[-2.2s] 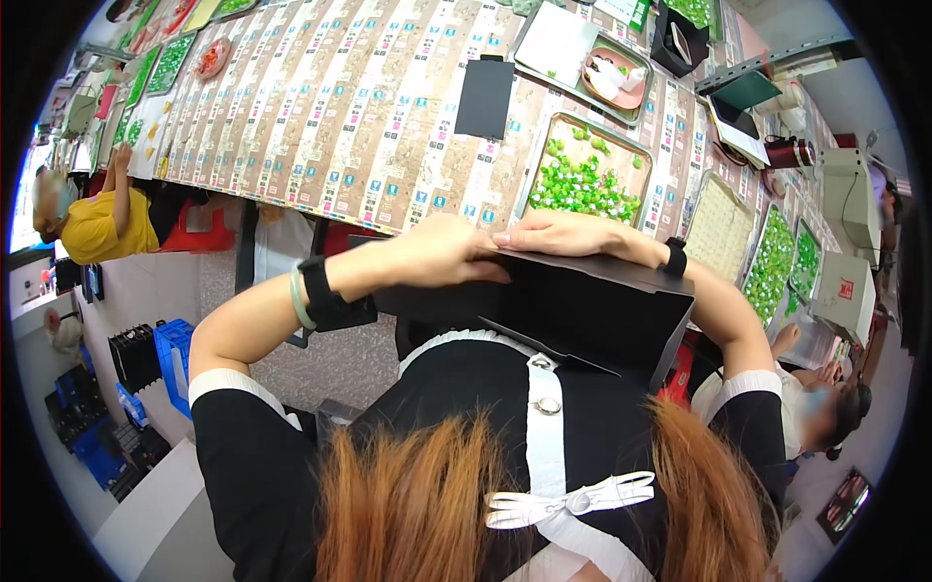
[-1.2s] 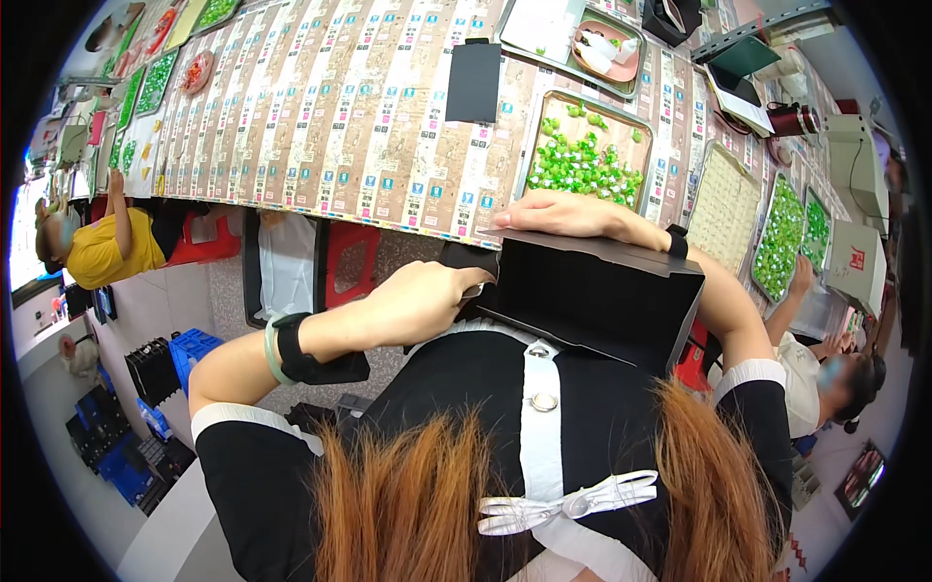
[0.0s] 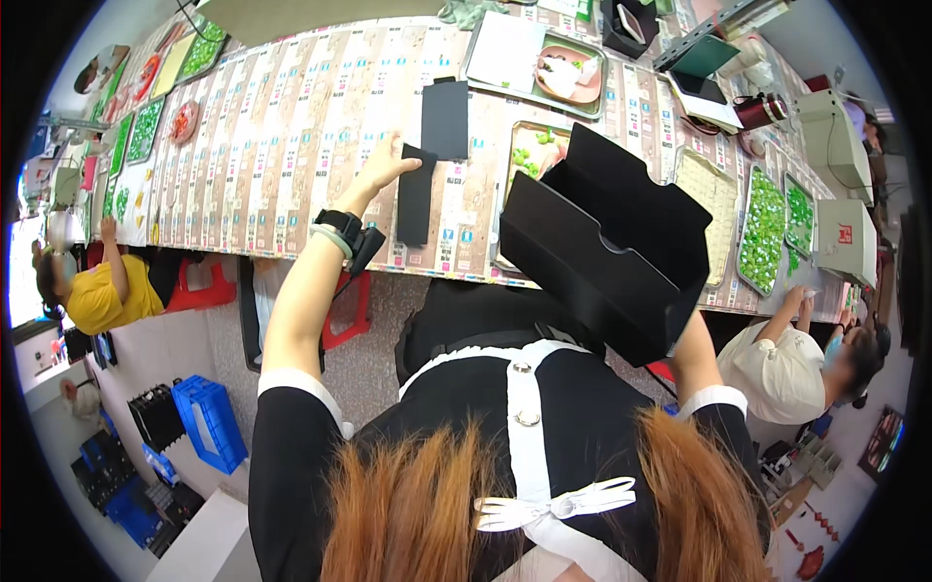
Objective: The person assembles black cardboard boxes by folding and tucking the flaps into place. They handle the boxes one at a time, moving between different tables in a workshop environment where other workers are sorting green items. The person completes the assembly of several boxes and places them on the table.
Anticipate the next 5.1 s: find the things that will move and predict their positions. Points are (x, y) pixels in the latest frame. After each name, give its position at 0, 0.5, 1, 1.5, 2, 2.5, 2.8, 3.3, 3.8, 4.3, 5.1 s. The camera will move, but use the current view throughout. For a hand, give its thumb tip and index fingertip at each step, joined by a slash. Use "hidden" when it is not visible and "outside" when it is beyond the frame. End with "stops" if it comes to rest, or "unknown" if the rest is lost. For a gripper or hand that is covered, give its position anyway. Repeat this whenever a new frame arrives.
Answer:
black cardboard box: (609, 247) (513, 198) (517, 226) (553, 259) (551, 270) (547, 269) (546, 268) (551, 260) (556, 255) (549, 260) (547, 265)
wide black cardboard flap: (415, 196) (390, 172) stops
narrow black cardboard strip: hidden hidden hidden (481, 254) (476, 278) (476, 282) (476, 282) (483, 261) (491, 256) (484, 260) (479, 322)
left hand: (419, 156)/(408, 139) (468, 140)/(478, 156) (470, 162)/(474, 153) (517, 188)/(496, 178) (516, 211)/(488, 202) (502, 224)/(487, 206) (488, 235)/(477, 215) (501, 247)/(496, 196) (491, 253)/(495, 239) (481, 272)/(491, 254) (475, 297)/(484, 286)
right hand: (572, 166)/(549, 172) (599, 116)/(573, 125) (523, 154)/(504, 154) (506, 149)/(523, 180) (515, 171)/(524, 184) (523, 179)/(500, 175) (525, 189)/(492, 175) (537, 190)/(509, 165) (538, 195)/(503, 180) (528, 200)/(496, 183) (521, 200)/(491, 178)

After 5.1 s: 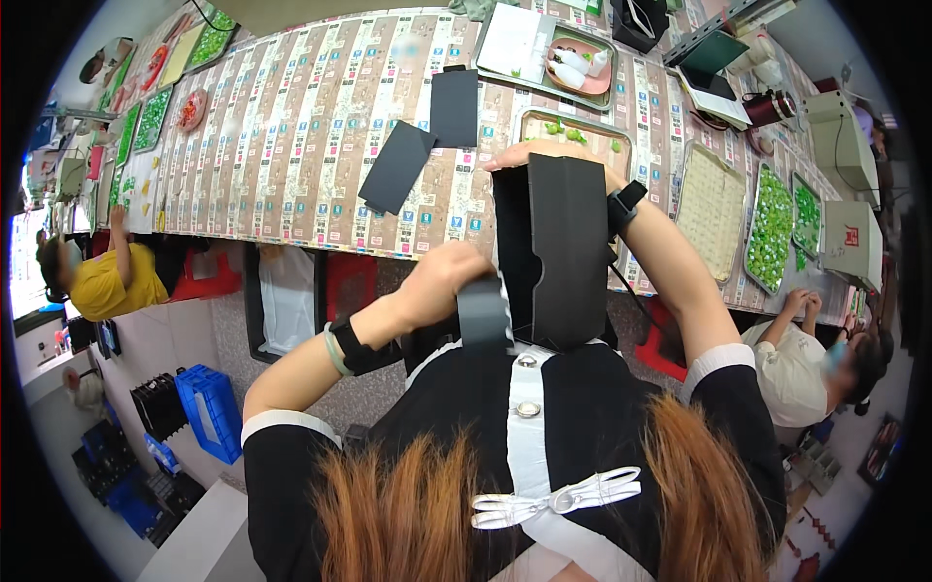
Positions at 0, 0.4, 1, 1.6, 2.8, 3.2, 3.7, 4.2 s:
black cardboard box: (550, 250) (555, 243) (558, 240) (562, 238) (538, 216) (551, 241) (544, 239) (512, 247)
narrow black cardboard strip: (484, 310) (485, 330) (488, 269) (494, 365) (417, 167) stops
notched black cardboard strip: hidden hidden hidden hidden (490, 218) (500, 249) (499, 247) (459, 247)
left hand: (479, 284)/(488, 273) (487, 295)/(490, 281) (498, 307)/(499, 292) (483, 310)/(491, 293) (508, 139)/(516, 136) (495, 195)/(507, 188) (488, 175)/(488, 185) (464, 164)/(468, 178)
right hand: (523, 185)/(492, 164) (535, 177)/(513, 163) (537, 175)/(508, 162) (545, 183)/(524, 168) (542, 151)/(537, 159) (515, 144)/(507, 157) (490, 155)/(492, 167) (461, 145)/(474, 165)

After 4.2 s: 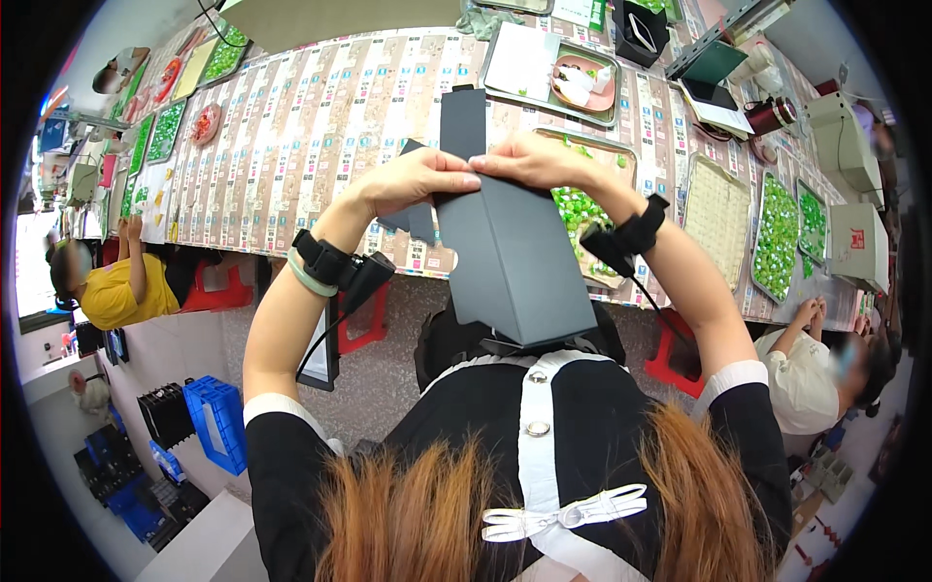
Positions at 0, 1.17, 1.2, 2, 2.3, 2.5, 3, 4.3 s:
black cardboard box: (521, 262) (526, 279) (526, 279) (531, 280) (535, 280) stops
notched black cardboard strip: (470, 262) (477, 289) (477, 289) (470, 250) (465, 239) (468, 249) (469, 266) (439, 325)
left hand: (476, 180)/(479, 195) (473, 222)/(480, 217) (474, 223)/(481, 217) (492, 243)/(494, 226) (502, 257)/(501, 230) (491, 268)/(486, 247) (499, 275)/(499, 262) (510, 332)/(508, 315)
right hand: (473, 162)/(485, 182) (474, 182)/(484, 195) (473, 183)/(485, 195) (477, 179)/(495, 197) (476, 180)/(492, 195) (477, 178)/(499, 195) (479, 180)/(495, 194) (484, 176)/(513, 199)

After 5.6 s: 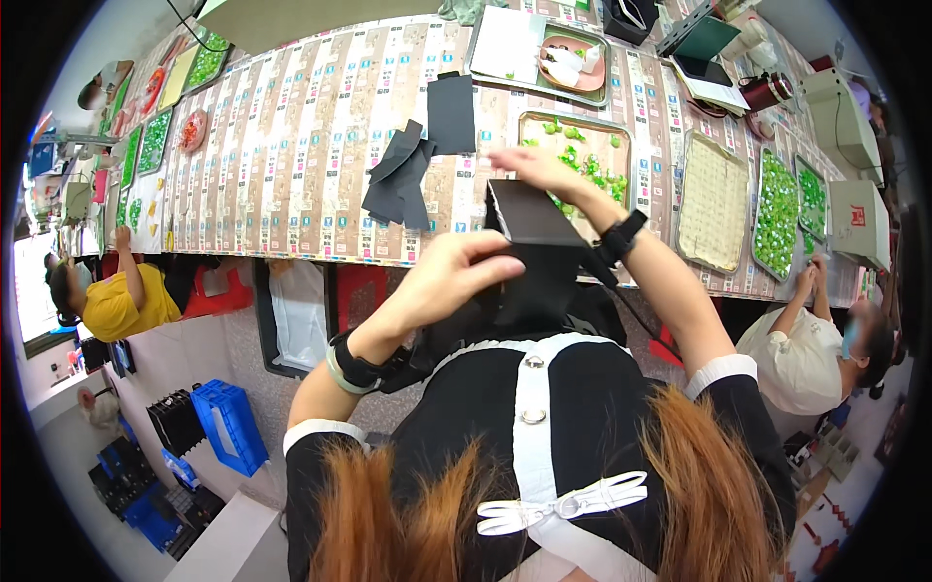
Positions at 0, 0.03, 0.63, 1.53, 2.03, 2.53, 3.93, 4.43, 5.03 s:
black cardboard box: (536, 247) (532, 244) (522, 285) (519, 299) (489, 260) (488, 228) (681, 291) (672, 470) (699, 489)
left hand: (522, 274)/(515, 270) (511, 261)/(506, 265) (492, 237)/(511, 253) (496, 302)/(482, 299) (487, 242)/(495, 244) (509, 276)/(505, 263) (640, 362)/(692, 324) (681, 453)/(700, 426) (707, 480)/(730, 454)
right hand: (492, 162)/(488, 171) (501, 154)/(492, 158) (507, 227)/(489, 222) (506, 282)/(500, 271) (506, 268)/(520, 171) (520, 288)/(525, 212) (672, 350)/(689, 326) (650, 500)/(678, 488) (687, 509)/(680, 510)

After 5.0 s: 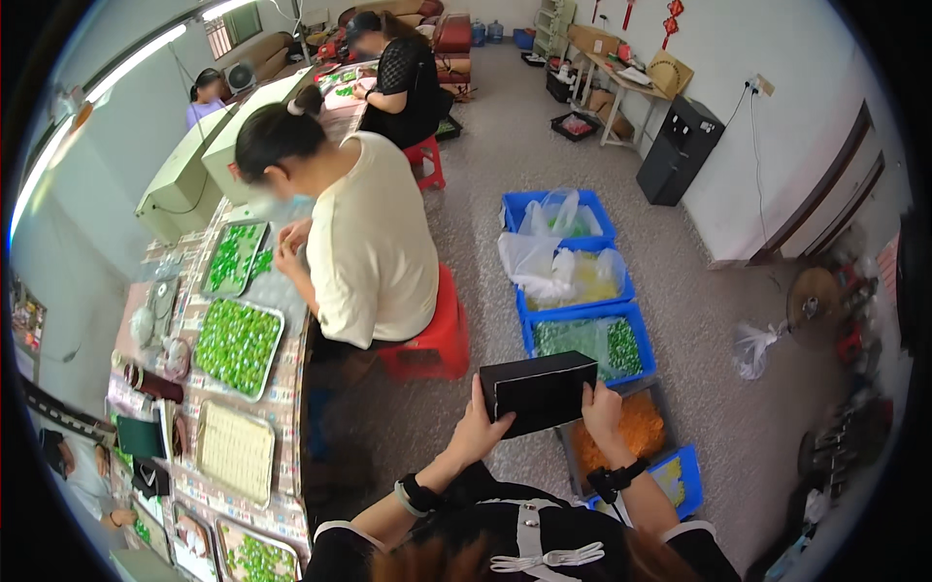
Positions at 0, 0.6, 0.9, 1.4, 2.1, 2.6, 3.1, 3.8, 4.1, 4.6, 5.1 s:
black cardboard box: (539, 394) (523, 246) (528, 168) (512, 108) (517, 73) (493, 47) (453, 40) (400, 35) (387, 38) (364, 53) (360, 58)
left hand: (507, 411)/(470, 373) (503, 249)/(467, 238) (509, 165)/(480, 169) (495, 110)/(476, 106) (488, 68)/(484, 71) (475, 50)/(472, 56) (445, 42)/(442, 47) (409, 32)/(404, 43) (393, 35)/(389, 45) (370, 48)/(370, 58) (365, 52)/(369, 60)
right hand: (583, 385)/(590, 390) (559, 235)/(570, 244) (552, 162)/(566, 172) (535, 107)/(543, 113) (533, 68)/(538, 74) (504, 40)/(510, 43) (465, 25)/(462, 25) (407, 29)/(402, 33) (394, 32)/(388, 37) (358, 47)/(355, 51) (316, 87)/(313, 91)

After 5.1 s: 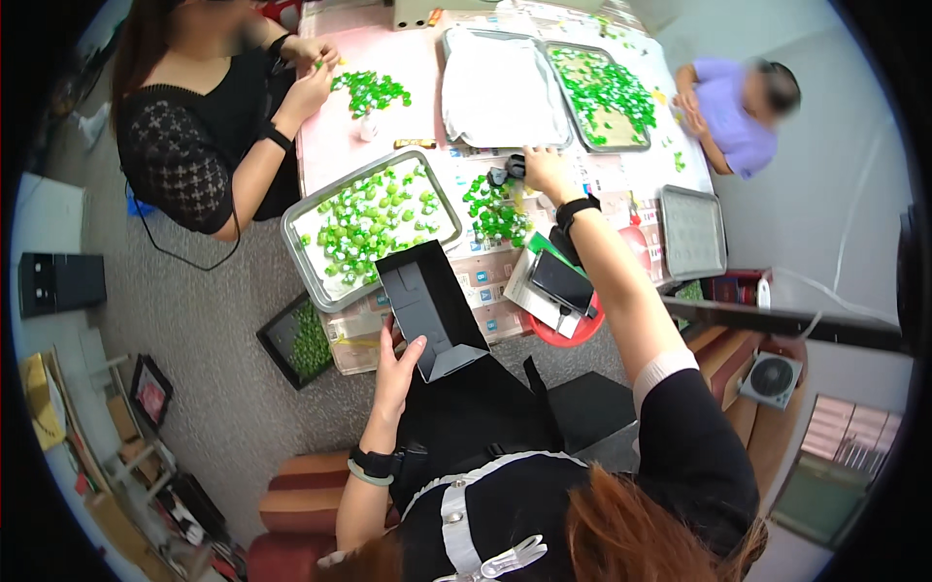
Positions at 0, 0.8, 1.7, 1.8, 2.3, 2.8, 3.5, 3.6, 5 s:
black cardboard box: (431, 310) (442, 254) (437, 291) (437, 291) (452, 287) (466, 293) (460, 309) (451, 309) (437, 298)
black strap mount: (520, 166) (458, 250) (452, 312) (453, 310) (464, 307) (475, 313) (452, 323) (441, 322) (414, 311)
small black plastic clip: (497, 176) (497, 176) (488, 175) (495, 162) (447, 258) (470, 256) hidden hidden hidden
black smartphone: (562, 281) (562, 281) (562, 281) (562, 281) (562, 281) (552, 268) (487, 284) (474, 286) (458, 284)
left hand: (420, 339)/(395, 311) (458, 289)/(414, 266) (433, 320)/(403, 296) (432, 319)/(403, 295) (440, 313)/(418, 287) (455, 314)/(430, 286) (435, 316)/(434, 285) (424, 307)/(429, 280) (371, 310)/(365, 292)
right hand: (529, 168)/(526, 155) (459, 276)/(475, 232) (494, 175)/(489, 163) (492, 172)/(493, 155) (528, 285)/(539, 243) (569, 305)/(574, 257) (516, 297)/(471, 274) (507, 305)/(460, 281) (575, 281)/(578, 269)

